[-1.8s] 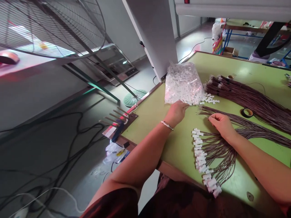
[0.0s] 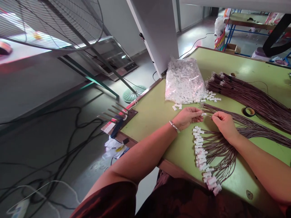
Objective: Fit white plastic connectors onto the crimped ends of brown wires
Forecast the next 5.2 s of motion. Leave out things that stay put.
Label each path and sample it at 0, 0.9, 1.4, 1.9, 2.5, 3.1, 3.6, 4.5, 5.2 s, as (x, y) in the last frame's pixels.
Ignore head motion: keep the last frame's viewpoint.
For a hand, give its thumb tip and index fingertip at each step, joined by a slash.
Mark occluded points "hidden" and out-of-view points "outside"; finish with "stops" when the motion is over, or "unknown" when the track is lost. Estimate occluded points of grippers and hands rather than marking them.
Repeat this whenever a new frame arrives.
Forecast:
white plastic connector: (204, 114) (205, 117) (206, 119) (207, 122) (199, 138) hidden hidden hidden hidden
white plastic connector: hidden hidden hidden hidden hidden hidden (194, 112) (199, 115) (200, 115)
brown crimped wire: (223, 119) (222, 121) (221, 123) (221, 125) (214, 137) hidden hidden hidden hidden
brown crimped wire: hidden hidden hidden hidden hidden (212, 120) (216, 116) (218, 118) (218, 119)
left hand: (204, 113)/(203, 114) (206, 116)/(205, 115) (207, 120)/(206, 119) (207, 122)/(206, 122) (198, 136)/(199, 136) (181, 108)/(184, 105) (195, 111)/(194, 109) (200, 112)/(198, 115) (201, 111)/(198, 116)
right hand: (213, 118)/(213, 122) (213, 119)/(213, 123) (210, 119)/(209, 123) (210, 122)/(209, 125) (208, 114)/(206, 112) (205, 119)/(203, 118) (206, 115)/(207, 117) (208, 117)/(209, 119) (210, 118)/(209, 119)

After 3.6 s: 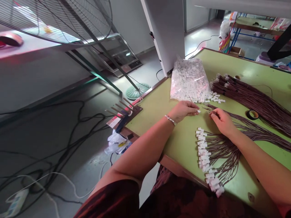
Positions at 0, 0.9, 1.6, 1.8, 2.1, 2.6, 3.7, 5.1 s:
white plastic connector: (198, 111) (203, 115) (204, 115) (206, 115) (206, 118) (206, 117) (205, 117) (209, 117)
left hand: (199, 111)/(198, 109) (204, 112)/(202, 115) (205, 111)/(202, 116) (206, 116)/(206, 116) (209, 117)/(207, 119) (207, 117)/(205, 118) (208, 116)/(203, 121) (210, 114)/(207, 116)
right hand: (210, 115)/(210, 117) (212, 117)/(213, 120) (214, 118)/(213, 119) stops

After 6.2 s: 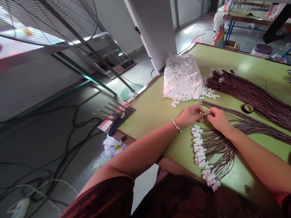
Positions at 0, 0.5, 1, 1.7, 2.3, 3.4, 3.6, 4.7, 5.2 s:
white plastic connector: (204, 114) (206, 112) (205, 115) (196, 124) stops
white plastic connector: hidden hidden hidden (176, 102) (194, 108) (200, 111) (200, 111) (202, 115) (204, 113)
brown crimped wire: (218, 117) (220, 116) (218, 118) (209, 128) hidden hidden hidden hidden hidden
left hand: (207, 115)/(203, 115) (206, 113)/(206, 110) (207, 115)/(204, 115) (178, 108)/(181, 107) (198, 111)/(196, 109) (201, 113)/(202, 107) (201, 112)/(201, 107) (204, 116)/(202, 114) (205, 114)/(203, 113)
right hand: (207, 116)/(208, 118) (210, 115)/(209, 118) (207, 116)/(207, 119) (206, 114)/(206, 111) (208, 112)/(210, 115) (208, 112)/(209, 115) (208, 113)/(209, 116) (207, 116)/(207, 118) (206, 113)/(209, 117)

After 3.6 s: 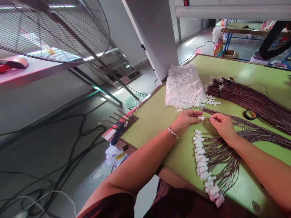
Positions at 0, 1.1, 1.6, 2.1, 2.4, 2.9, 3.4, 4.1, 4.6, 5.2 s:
white plastic connector: (201, 118) (204, 122) (205, 121) (206, 120) (207, 120) (205, 118) (205, 121) (203, 123) (197, 133) hidden
white plastic connector: hidden hidden hidden hidden hidden hidden hidden (179, 110) (181, 110) (201, 118)
brown crimped wire: (220, 121) (219, 125) (220, 123) (220, 122) (221, 123) (219, 124) (219, 124) (217, 125) (211, 135) hidden
left hand: (202, 120)/(203, 115) (206, 124)/(204, 121) (206, 122)/(205, 121) (205, 121)/(206, 121) (206, 122)/(206, 121) (207, 121)/(203, 119) (206, 122)/(205, 121) (203, 124)/(203, 124) (179, 111)/(182, 111) (202, 118)/(203, 118)

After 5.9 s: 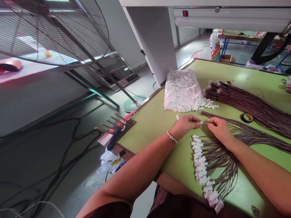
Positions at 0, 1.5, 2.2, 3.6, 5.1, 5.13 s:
white plastic connector: (201, 123) (204, 123) (203, 123) (198, 133) stops
white plastic connector: (177, 117) (177, 117) (177, 117) (180, 118) (201, 124) (202, 124)
brown crimped wire: (218, 126) (219, 127) (219, 126) (213, 136) hidden hidden
left hand: (203, 125)/(201, 123) (206, 124)/(205, 123) (206, 124)/(204, 123) (180, 118)/(179, 119) (203, 126)/(205, 123) (203, 126)/(205, 123)

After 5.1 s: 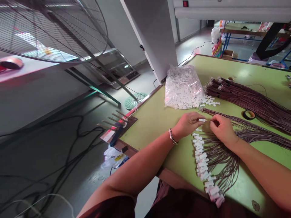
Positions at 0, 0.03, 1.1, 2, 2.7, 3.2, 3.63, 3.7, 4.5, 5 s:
white plastic connector: (202, 121) (203, 121) (203, 122) (203, 122) (203, 122) (203, 120) (198, 132) stops
brown crimped wire: (220, 124) (220, 124) (219, 126) (218, 126) (218, 126) (218, 124) (213, 133) stops
clear bag of white connectors: (183, 88) (183, 88) (183, 88) (183, 88) (183, 88) (183, 88) (183, 88) (183, 88) (183, 86) (185, 82)
left hand: (204, 123)/(206, 120) (204, 123)/(206, 120) (204, 124)/(206, 122) (205, 124)/(206, 124) (206, 124)/(207, 122) (204, 122)/(206, 120) (203, 124)/(202, 125) (202, 119)/(202, 114) (182, 101)/(183, 104) (199, 87)/(196, 83)
right hand: (211, 122)/(211, 124) (212, 122)/(212, 124) (209, 123)/(208, 125) (207, 123)/(208, 125) (208, 124)/(208, 126) (209, 122)/(209, 123) (210, 118)/(210, 119) (209, 118)/(210, 119) (212, 111)/(212, 111) (220, 108)/(220, 108)

